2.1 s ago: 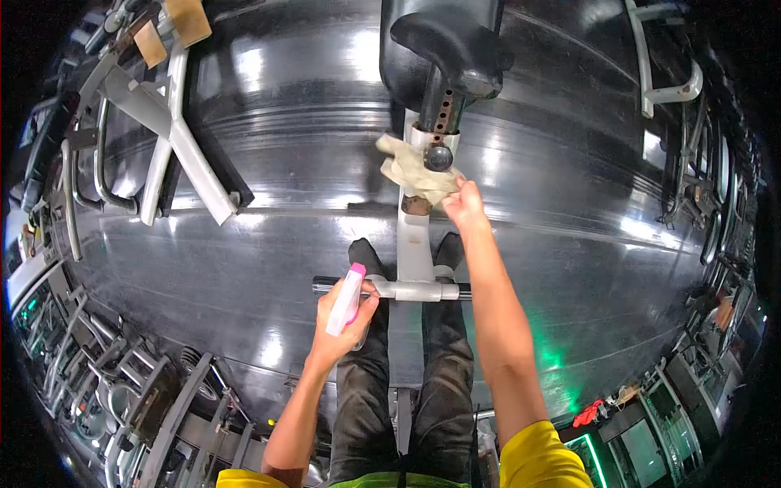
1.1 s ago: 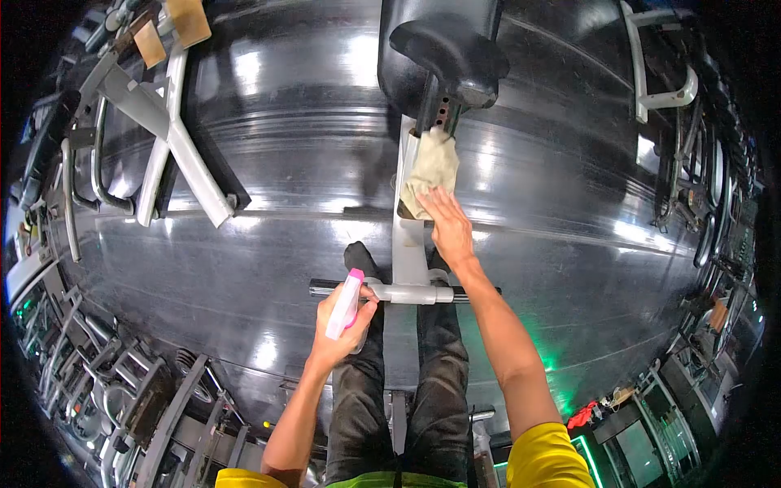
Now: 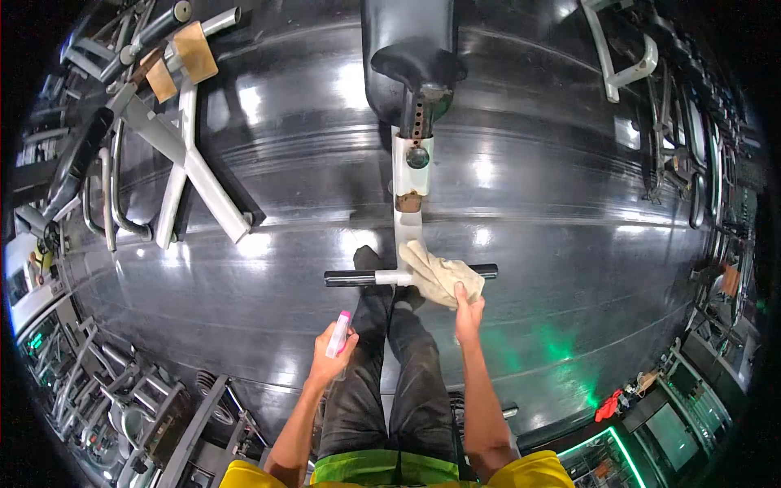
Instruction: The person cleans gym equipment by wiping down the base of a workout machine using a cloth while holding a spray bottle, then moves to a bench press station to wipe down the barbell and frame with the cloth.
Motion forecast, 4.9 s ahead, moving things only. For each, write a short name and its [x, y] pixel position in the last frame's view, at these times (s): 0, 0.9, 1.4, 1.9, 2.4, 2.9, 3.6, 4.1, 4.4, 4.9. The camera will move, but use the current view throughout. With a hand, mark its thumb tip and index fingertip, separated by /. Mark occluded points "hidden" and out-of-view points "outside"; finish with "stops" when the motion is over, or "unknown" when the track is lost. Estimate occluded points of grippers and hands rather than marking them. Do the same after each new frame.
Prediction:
beige cleaning cloth: [439, 274] [456, 369] [458, 408] [477, 411] [419, 320] [326, 276] [383, 294] [304, 300] [358, 277] [322, 293]
spray bottle with pink and white nozzle: [338, 335] [317, 357] [368, 380] [410, 396] [318, 376] [272, 360] [264, 363] [266, 365] [275, 368] [278, 366]
left hand: [355, 335]/[350, 334] [326, 364]/[323, 359] [376, 389]/[372, 383] [421, 403]/[419, 398] [333, 382]/[331, 376] [286, 363]/[284, 357] [277, 366]/[276, 361] [279, 367]/[278, 362] [289, 371]/[288, 365] [291, 371]/[289, 364]
right hand: [457, 285]/[459, 278] [470, 382]/[472, 373] [466, 423]/[467, 415] [487, 429]/[489, 417] [428, 326]/[431, 316] [320, 288]/[314, 280] [390, 293]/[392, 290] [316, 305]/[321, 297] [362, 292]/[369, 275] [333, 300]/[341, 286]

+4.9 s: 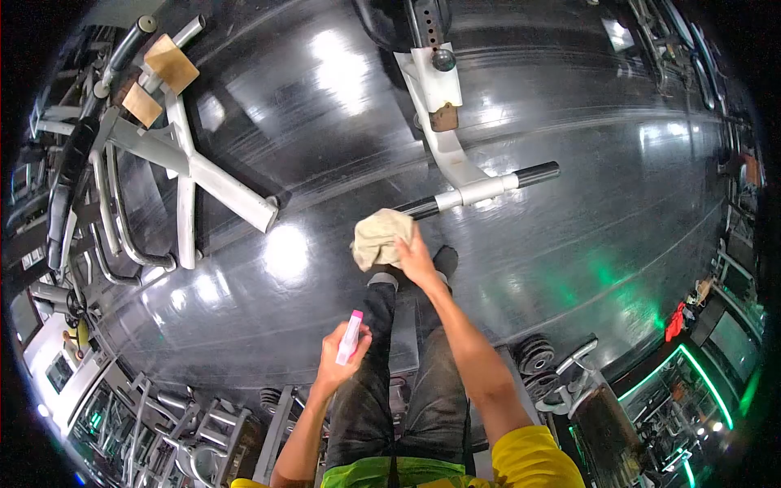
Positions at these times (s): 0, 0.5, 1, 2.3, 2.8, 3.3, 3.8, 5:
beige cleaning cloth: [381, 237] [449, 198] [442, 203] [486, 187] [429, 243] [468, 214] [507, 248] [540, 158]
spray bottle with pink and white nozzle: [349, 338] [357, 335] [362, 328] [397, 314] [412, 327] [389, 342] [422, 321] [499, 285]
left hand: [368, 338]/[364, 330] [376, 334]/[372, 327] [380, 328]/[375, 322] [415, 315]/[412, 307] [432, 327]/[431, 317] [408, 340]/[406, 333] [444, 325]/[439, 318] [516, 284]/[513, 276]
right hand: [396, 240]/[400, 223] [462, 202]/[472, 180] [441, 194]/[444, 185] [503, 184]/[500, 181] [451, 240]/[448, 238] [464, 222]/[467, 216] [529, 243]/[518, 236] [535, 172]/[531, 162]

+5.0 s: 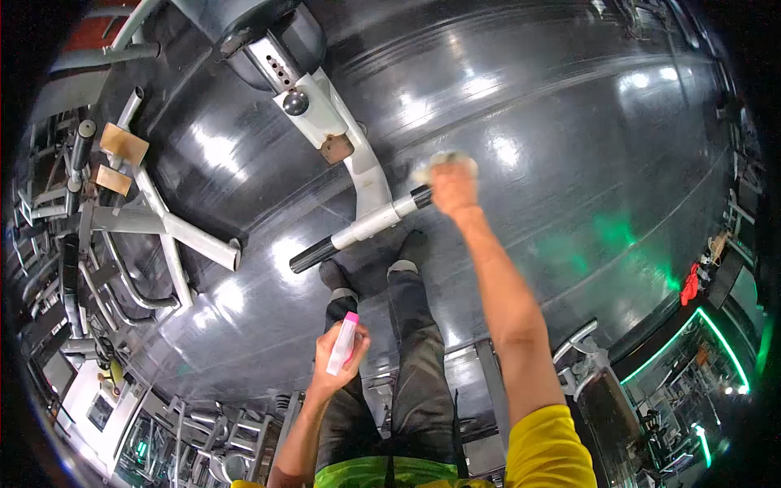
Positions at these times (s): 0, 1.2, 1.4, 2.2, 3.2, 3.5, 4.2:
beige cleaning cloth: [444, 166] [397, 221] [457, 215] [471, 165] [390, 189] [434, 158] [365, 181]
spray bottle with pink and white nozzle: [343, 344] [337, 346] [328, 352] [310, 350] [317, 315] [353, 267] [360, 244]
left hand: [367, 341]/[362, 334] [364, 341]/[359, 333] [355, 347]/[350, 340] [335, 345]/[329, 336] [332, 313]/[327, 307] [362, 269]/[359, 266] [367, 245]/[365, 242]
right hand: [438, 184]/[434, 173] [390, 242]/[393, 224] [470, 214]/[465, 213] [463, 197]/[468, 178] [390, 203]/[390, 192] [447, 157]/[446, 149] [366, 188]/[373, 180]

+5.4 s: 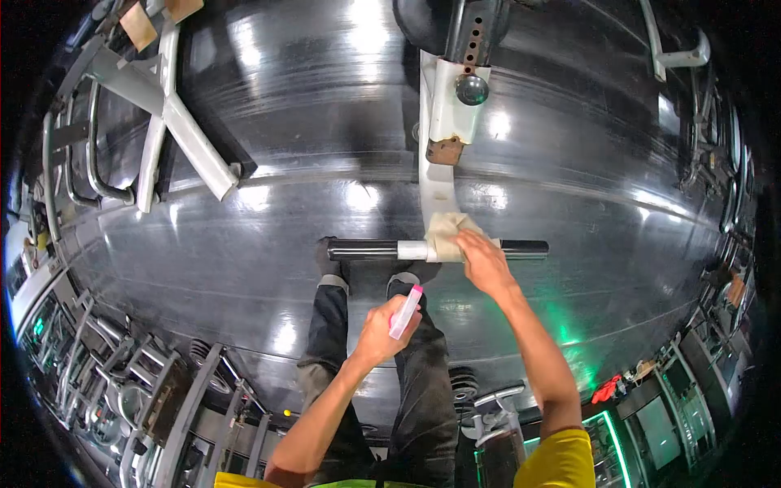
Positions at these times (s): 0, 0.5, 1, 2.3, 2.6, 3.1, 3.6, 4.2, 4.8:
beige cleaning cloth: [449, 234] [501, 234] [424, 247] [518, 434] outside outside hidden hidden hidden
spray bottle with pink and white nozzle: [405, 312] [381, 336] [366, 353] outside outside outside hidden hidden hidden
left hand: [417, 315]/[412, 309] [399, 339]/[396, 333] [384, 355]/[381, 348] outside outside unknown
right hand: [468, 256]/[455, 240] [503, 253]/[497, 234] [431, 275]/[420, 260] [535, 442]/[539, 431] outside outside/[632, 477] unknown

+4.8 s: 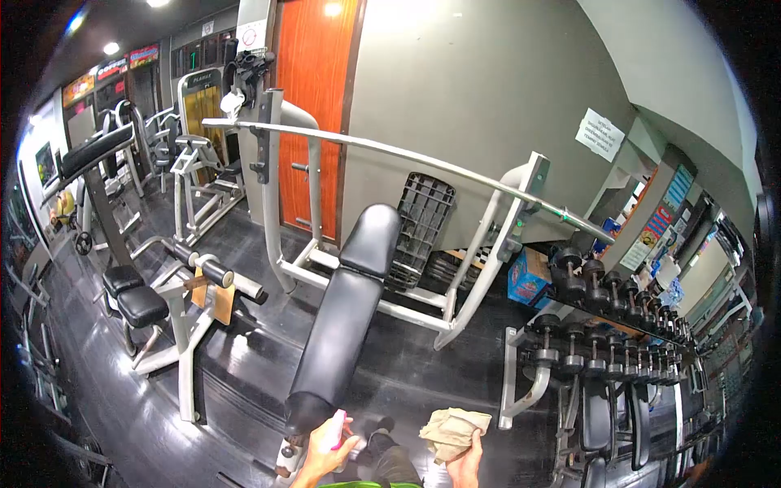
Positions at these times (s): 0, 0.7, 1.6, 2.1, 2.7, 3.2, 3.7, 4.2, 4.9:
beige cleaning cloth: [453, 433] [455, 291] [458, 244] [465, 238] [491, 229] [407, 138] [424, 160] [504, 183] [397, 158]
spray bottle with pink and white nozzle: [334, 433] [373, 287] [395, 187] [419, 188] [441, 196] [395, 208] [390, 211] [395, 216] [388, 218]
left hand: [357, 440]/[348, 419] [386, 285]/[382, 282] [406, 189]/[405, 179] [427, 196]/[429, 177] [448, 202]/[451, 195] [409, 213]/[408, 208] [404, 216]/[403, 211] [407, 221]/[407, 217] [400, 224]/[400, 219]
right hand: [478, 430]/[464, 418] [467, 290]/[460, 283] [465, 241]/[464, 239] [472, 236]/[474, 233] [496, 228]/[499, 229] [412, 157]/[408, 140] [429, 173]/[423, 157] [513, 196]/[509, 182] [396, 150]/[393, 155]

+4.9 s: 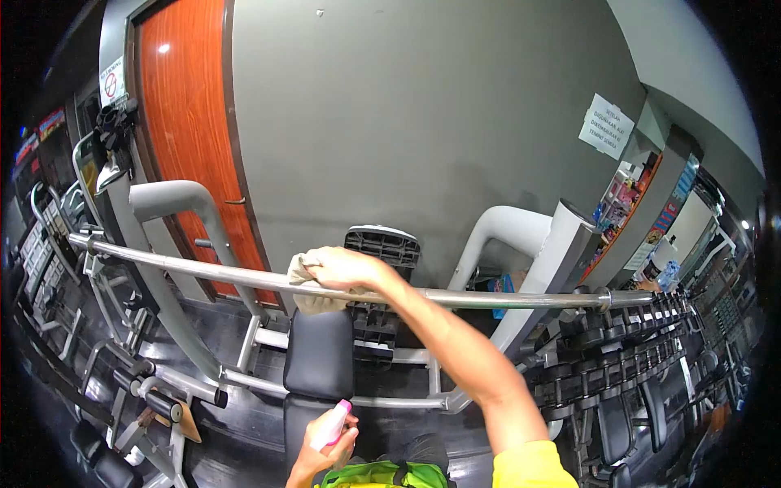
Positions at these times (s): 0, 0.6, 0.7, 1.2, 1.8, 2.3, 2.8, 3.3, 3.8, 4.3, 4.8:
beige cleaning cloth: [314, 283] [488, 288] [450, 279] [305, 281] [503, 300] [476, 350] [398, 303] [341, 319] [515, 319] [364, 288] [470, 285]
spray bottle with pink and white nozzle: [332, 427] [311, 414] [307, 414] [285, 425] [311, 413] [304, 413] [298, 416] [300, 416] [317, 417] [331, 418] [330, 413]
left hand: [356, 432]/[353, 423] [334, 418]/[331, 409] [330, 418]/[327, 408] [307, 424]/[302, 416] [335, 417]/[332, 406] [328, 417]/[326, 408] [322, 418]/[320, 409] [323, 418]/[321, 409] [341, 422]/[339, 412] [355, 423]/[354, 413] [353, 417]/[353, 408]
right hand: [306, 270]/[306, 272] [504, 294]/[500, 283] [472, 290]/[469, 280] [307, 325]/[291, 301] [509, 336]/[505, 324] [498, 348]/[486, 338] [413, 313]/[407, 302] [369, 316]/[355, 311] [503, 334]/[513, 316] [376, 310]/[364, 285] [471, 322]/[466, 291]

